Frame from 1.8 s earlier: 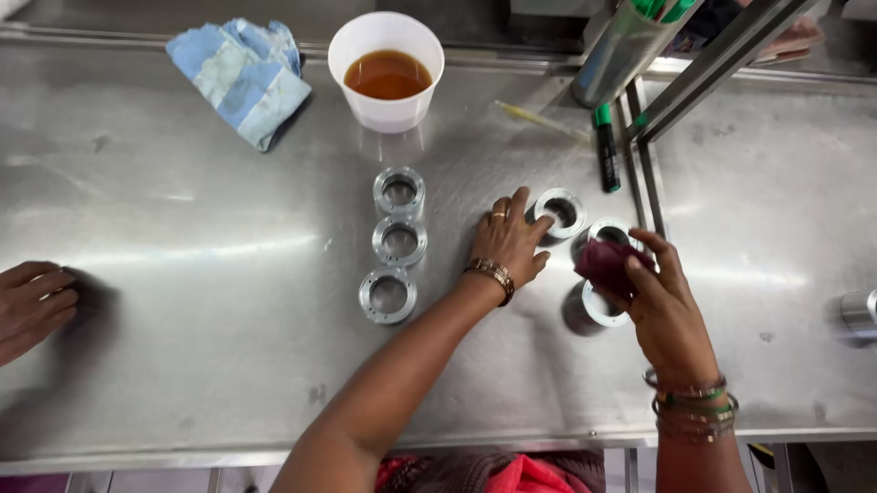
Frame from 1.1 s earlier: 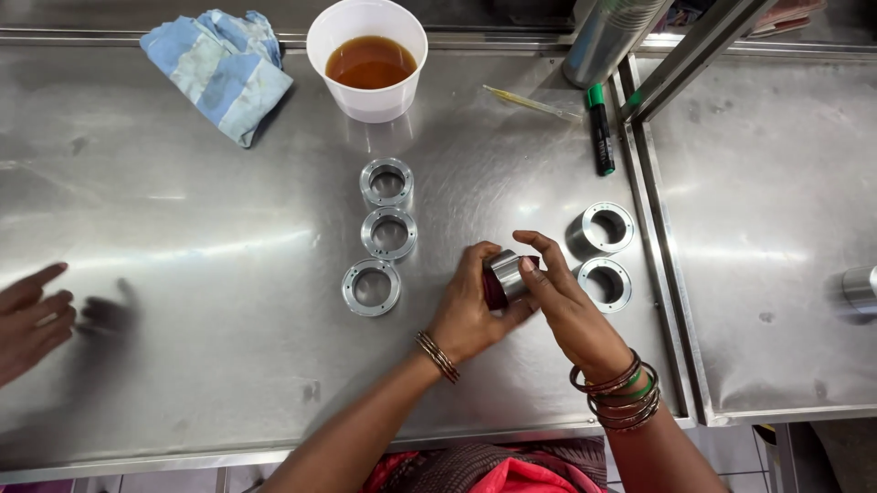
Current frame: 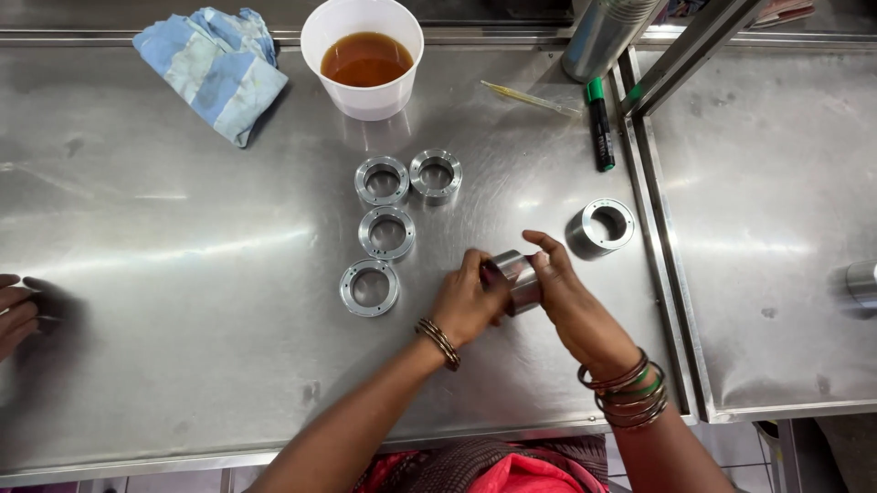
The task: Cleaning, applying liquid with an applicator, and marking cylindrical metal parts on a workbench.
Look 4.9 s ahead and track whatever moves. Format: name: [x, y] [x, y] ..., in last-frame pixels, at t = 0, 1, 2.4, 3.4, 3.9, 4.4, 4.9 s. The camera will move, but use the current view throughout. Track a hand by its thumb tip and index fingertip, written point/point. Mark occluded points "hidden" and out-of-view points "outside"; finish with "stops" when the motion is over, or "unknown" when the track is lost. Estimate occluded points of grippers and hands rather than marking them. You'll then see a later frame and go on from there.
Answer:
maroon abrasive pad: [491, 278] [584, 290] hidden [519, 218] stops
plastic dropper: [528, 99] [528, 99] [453, 223] [404, 266] [399, 269] [431, 258] [435, 291]
metal cylinder: [515, 282] [430, 229] stops
metal cylinder: [603, 226] [548, 285] [411, 281] stops
left hand: [538, 308]/[499, 259] [539, 317]/[545, 273] [337, 391]/[323, 371] [331, 393]/[319, 379] [331, 393]/[319, 377] [329, 395]/[319, 379] [340, 367]/[317, 343]
right hand: [543, 257]/[522, 239] [604, 273]/[590, 246] [515, 208]/[510, 196] [446, 255]/[449, 243] [442, 258]/[446, 245] [474, 250]/[478, 239] [484, 280]/[486, 266]

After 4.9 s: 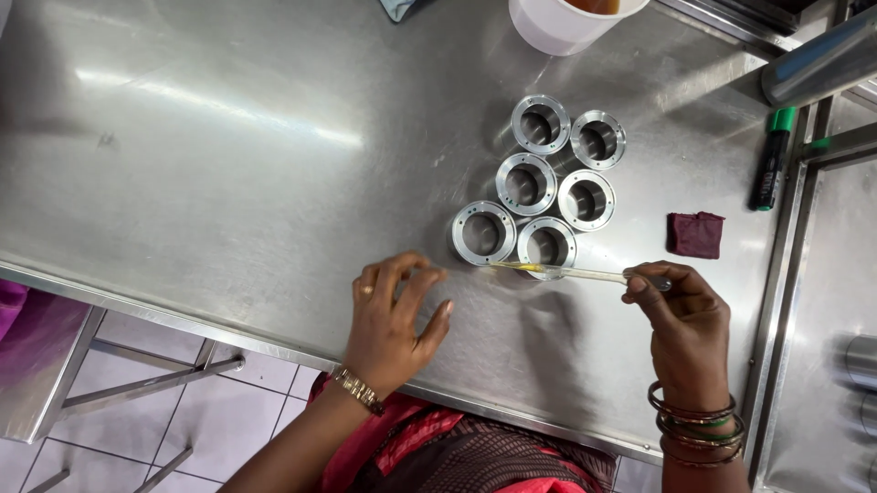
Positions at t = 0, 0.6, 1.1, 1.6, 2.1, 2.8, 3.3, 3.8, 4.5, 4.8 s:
plastic dropper: [575, 273] [621, 258] [613, 253] [651, 283] [607, 299] [620, 242] [621, 229] [625, 213] [574, 231] [620, 194]
metal cylinder: [526, 183] [526, 183] [526, 183] [526, 183] [526, 183] [526, 183] [526, 183] [516, 200] [513, 192] [462, 181]
metal cylinder: [482, 233] [369, 198] [137, 121] [137, 121] [137, 121] hidden hidden hidden hidden hidden
metal cylinder: [545, 248] [545, 248] [547, 251] [548, 252] [552, 250] [512, 260] [209, 106] stops
left hand: [448, 307]/[439, 275] [395, 222]/[364, 161] [547, 296]/[531, 222] [552, 298]/[535, 220] [549, 294]/[532, 218] [507, 296]/[485, 221] [478, 219]/[431, 144] [531, 238]/[510, 150] [531, 236]/[505, 148] [482, 223]/[450, 138]
right hand: [635, 282]/[638, 269] [683, 278]/[688, 268] [670, 269]/[674, 261] [702, 302]/[708, 292] [660, 316]/[665, 305] [675, 258]/[681, 250] [674, 246]/[684, 239] [672, 228]/[683, 219] [630, 243]/[638, 233] [671, 208]/[681, 203]

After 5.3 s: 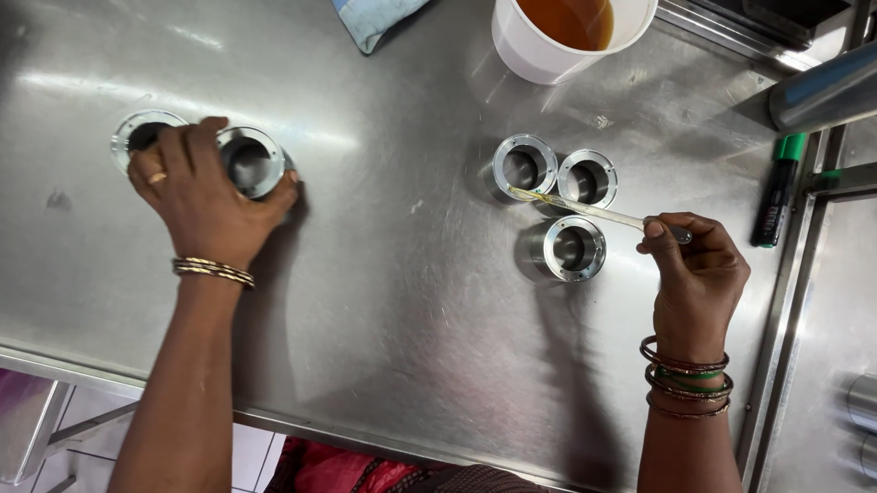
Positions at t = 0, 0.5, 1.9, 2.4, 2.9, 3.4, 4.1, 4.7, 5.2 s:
plastic dropper: [596, 211] [639, 201] [673, 198] [709, 219] [689, 261] [656, 264] [680, 294] [646, 307] [701, 238]
metal cylinder: [525, 167] [525, 167] [189, 161] [116, 150] stops
metal cylinder: [248, 163] [171, 73] [171, 73] [171, 73] [171, 73] [171, 73] hidden hidden hidden
metal cylinder: [586, 181] [586, 181] [586, 181] [601, 182] [600, 189] [349, 175] [208, 147] stops
metal cylinder: [573, 248] [573, 248] [573, 248] [573, 248] [573, 248] [573, 248] [581, 249] [584, 250] [430, 217]
left hand: [292, 185]/[218, 127] [515, 218]/[503, 140] [246, 184]/[177, 144] [564, 219]/[592, 134] [572, 236]/[642, 166] [370, 210]/[342, 137] [574, 291]/[603, 204] [577, 290]/[600, 203] [446, 243]/[432, 184]
right hand: [649, 225]/[661, 218] [695, 219]/[709, 214] [729, 221]/[740, 217] [762, 242]/[773, 239] [744, 286]/[754, 278] [709, 285]/[718, 278] [737, 322]/[746, 316] [700, 332]/[710, 325] [757, 276]/[759, 266]

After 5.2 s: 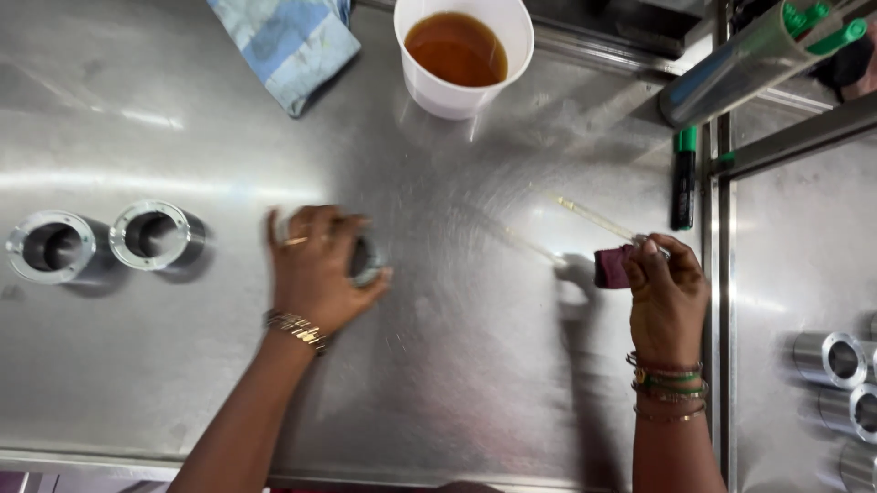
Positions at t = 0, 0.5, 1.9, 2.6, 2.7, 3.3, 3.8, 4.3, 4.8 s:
plastic dropper: [606, 225] [540, 78] [571, 73] [563, 76] stops
metal cylinder: [356, 256] [184, 250] outside hidden hidden hidden hidden hidden hidden
metal cylinder: hidden hidden hidden outside outside outside [856, 332] [799, 311] [462, 244]
metal cylinder: hidden hidden hidden [873, 370] [873, 370] [823, 368] [827, 384] [819, 406] [517, 311]
metal cylinder: hidden hidden hidden outside outside outside outside [870, 376] [526, 254]
metal cylinder: hidden hidden hidden outside outside outside outside outside [685, 351]
metal cylinder: hidden hidden hidden outside outside outside outside outside [727, 370]
metal cylinder: hidden hidden hidden outside outside outside outside [805, 459] [722, 432]
left hand: [387, 276]/[363, 225] [235, 265]/[175, 213] [370, 285]/[350, 243] [660, 363]/[673, 346] [757, 388]/[764, 378] [843, 359]/outside [836, 376]/[841, 385] [769, 368]/[816, 366] [479, 287]/[497, 264]
right hand: [658, 248]/[658, 238] [577, 72]/[592, 60] [577, 120]/[584, 120] outside outside outside outside outside [693, 415]/[683, 362]

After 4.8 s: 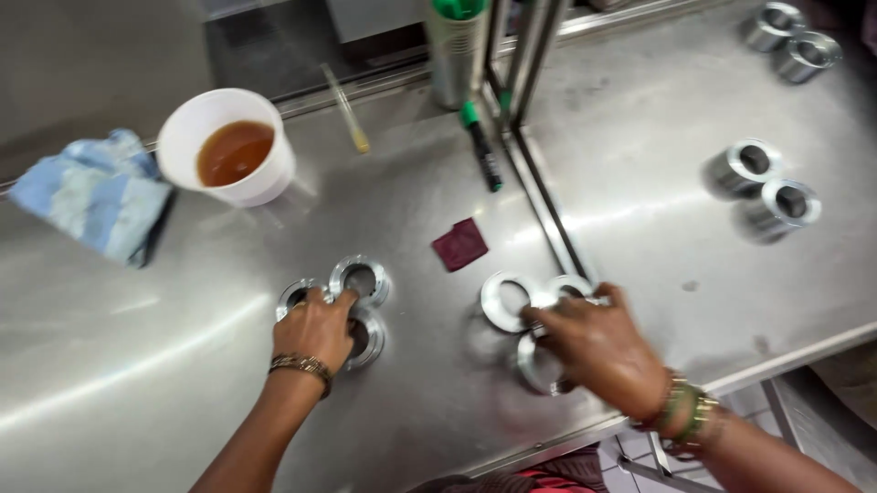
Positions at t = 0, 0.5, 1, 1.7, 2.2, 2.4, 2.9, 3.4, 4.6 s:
black and green marker: [482, 149] [482, 149] [482, 149] [482, 149] [482, 149] [482, 149] [482, 149] [482, 149] [488, 325]
green marker cap: [469, 114] [469, 114] [469, 114] [469, 114] [469, 114] [469, 114] [469, 114] [469, 114] [445, 351]
metal cylinder: [747, 164] [747, 164] [747, 164] [747, 164] [747, 164] [745, 173] [767, 219] [442, 263] [374, 245]
metal cylinder: [784, 207] [784, 207] [784, 207] [784, 207] [780, 235] [761, 236] [756, 269] [454, 328] [378, 308]
metal cylinder: [302, 301] [272, 335] [261, 336] [242, 314] [432, 287] [423, 289] [349, 317] stops
metal cylinder: [356, 337] [341, 342] [240, 377] stops
metal cylinder: [359, 282] [319, 290] [228, 317] stops
metal cylinder: [510, 301] [378, 272] [282, 284] stops
metal cylinder: [569, 296] [427, 277] [407, 264] [333, 258] stops
metal cylinder: [545, 360] [399, 326] [364, 314] stops
left hand: [339, 327]/[352, 298] [328, 332]/[312, 305] [319, 325]/[292, 299] [260, 324]/[240, 304] [444, 326]/[458, 298] [453, 308]/[432, 256] [422, 324]/[403, 267] [375, 354]/[360, 290] [391, 358]/[362, 362]
right hand: [549, 350]/[521, 310] [404, 307]/[392, 289] [397, 292]/[388, 262] [674, 176]/[682, 158] [786, 232]/[774, 185] [778, 244]/[752, 185] [776, 264]/[773, 229] [452, 306]/[446, 285] [444, 340]/[443, 332]

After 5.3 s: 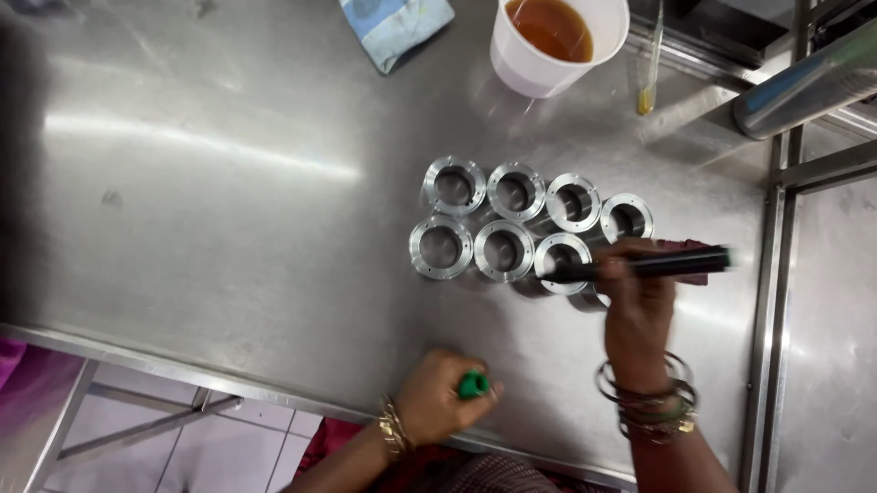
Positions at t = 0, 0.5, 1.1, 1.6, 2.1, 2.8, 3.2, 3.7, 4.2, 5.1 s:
black and green marker: [641, 264] [519, 251] [557, 219] [626, 204] [591, 193] [608, 240] [657, 222] [638, 218] [705, 205] [664, 256]
left hand: [500, 391]/[472, 402] [485, 371]/[468, 377] stops
right hand: [630, 257]/[619, 257] [470, 250]/[481, 248] [512, 212]/[524, 214] [584, 193]/[580, 199] [551, 183]/[564, 187] [561, 233]/[576, 233] [621, 210]/[626, 214] [598, 205]/[602, 212] [674, 190]/[676, 199] [633, 249]/[644, 253]

